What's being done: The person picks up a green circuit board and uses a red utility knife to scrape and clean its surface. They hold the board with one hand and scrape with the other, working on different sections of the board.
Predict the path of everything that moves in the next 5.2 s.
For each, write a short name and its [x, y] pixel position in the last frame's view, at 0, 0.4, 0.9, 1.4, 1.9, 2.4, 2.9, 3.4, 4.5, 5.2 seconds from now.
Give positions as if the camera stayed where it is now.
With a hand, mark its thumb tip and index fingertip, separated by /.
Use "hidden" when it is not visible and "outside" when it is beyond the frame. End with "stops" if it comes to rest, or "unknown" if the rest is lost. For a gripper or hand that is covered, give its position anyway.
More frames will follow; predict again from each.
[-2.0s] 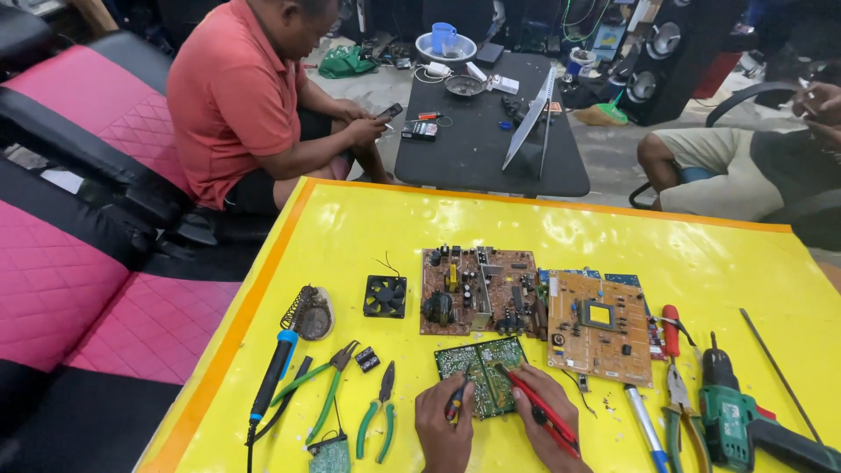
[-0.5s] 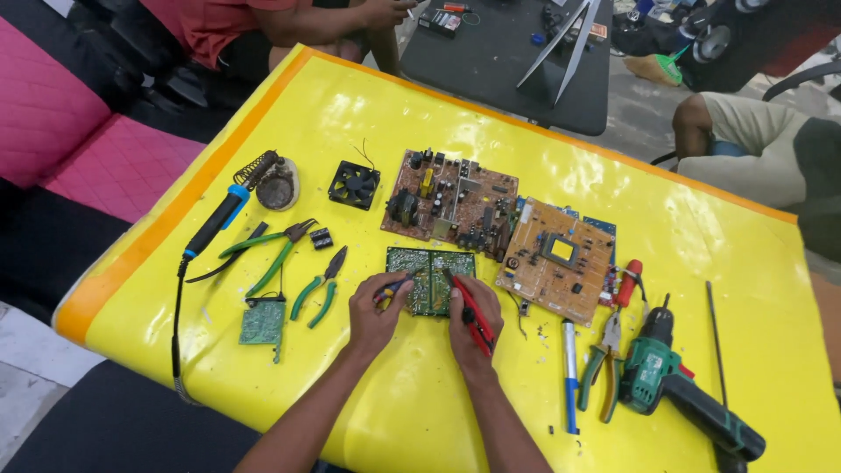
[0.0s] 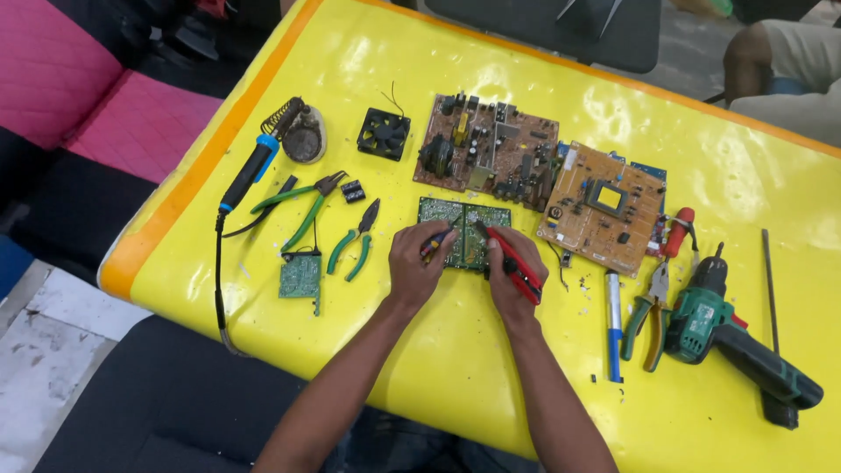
green circuit board: [463, 234] [466, 236] [471, 234] [484, 228] stops
red utility knife: [514, 263] [513, 265] [518, 261] [518, 263] [525, 265] [526, 267] [524, 267] [524, 269] [531, 264] [518, 267]
right hand: [490, 240]/[493, 229] [490, 243]/[490, 233] [498, 240]/[499, 226] [502, 242]/[506, 226] [506, 243]/[508, 230] [505, 245]/[509, 232] [505, 245]/[507, 231] [504, 245]/[507, 231] [507, 243]/[505, 227] [498, 245]/[500, 231]

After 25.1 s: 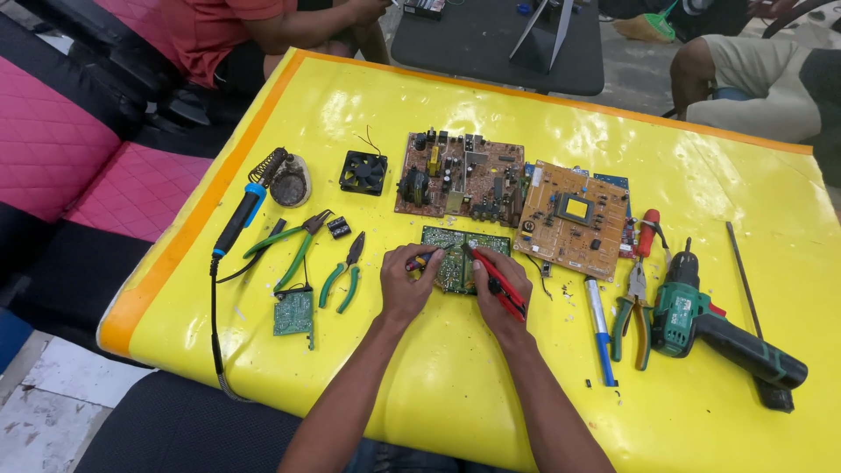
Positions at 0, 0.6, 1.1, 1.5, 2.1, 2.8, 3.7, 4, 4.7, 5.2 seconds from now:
green circuit board: [465, 261] [465, 260] [466, 260] [465, 258] [463, 260] [459, 264] [459, 264] [456, 265] [460, 258] [464, 239]
red utility knife: [501, 282] [503, 279] [509, 282] [499, 274] [501, 266] [498, 274] [502, 283] [499, 281] [485, 273] [486, 269]
small blue and yellow screwdriver: [419, 261] [422, 260] [420, 263] [417, 260] [416, 260] [414, 260] [415, 262] [415, 262] [411, 261] [403, 242]
left hand: [442, 255]/[436, 251] [444, 255]/[437, 251] [444, 256]/[437, 252] [439, 251]/[432, 248] [437, 250]/[431, 247] [435, 250]/[429, 248] [437, 252]/[431, 250] [437, 251]/[429, 249] [435, 251]/[427, 250] [422, 231]/[420, 227]
right hand: [478, 261]/[478, 249] [482, 259]/[480, 248] [482, 262]/[480, 252] [475, 255]/[475, 244] [475, 248]/[474, 236] [476, 253]/[476, 242] [482, 258]/[481, 251] [478, 258]/[477, 250] [470, 252]/[476, 240] [470, 245]/[478, 230]

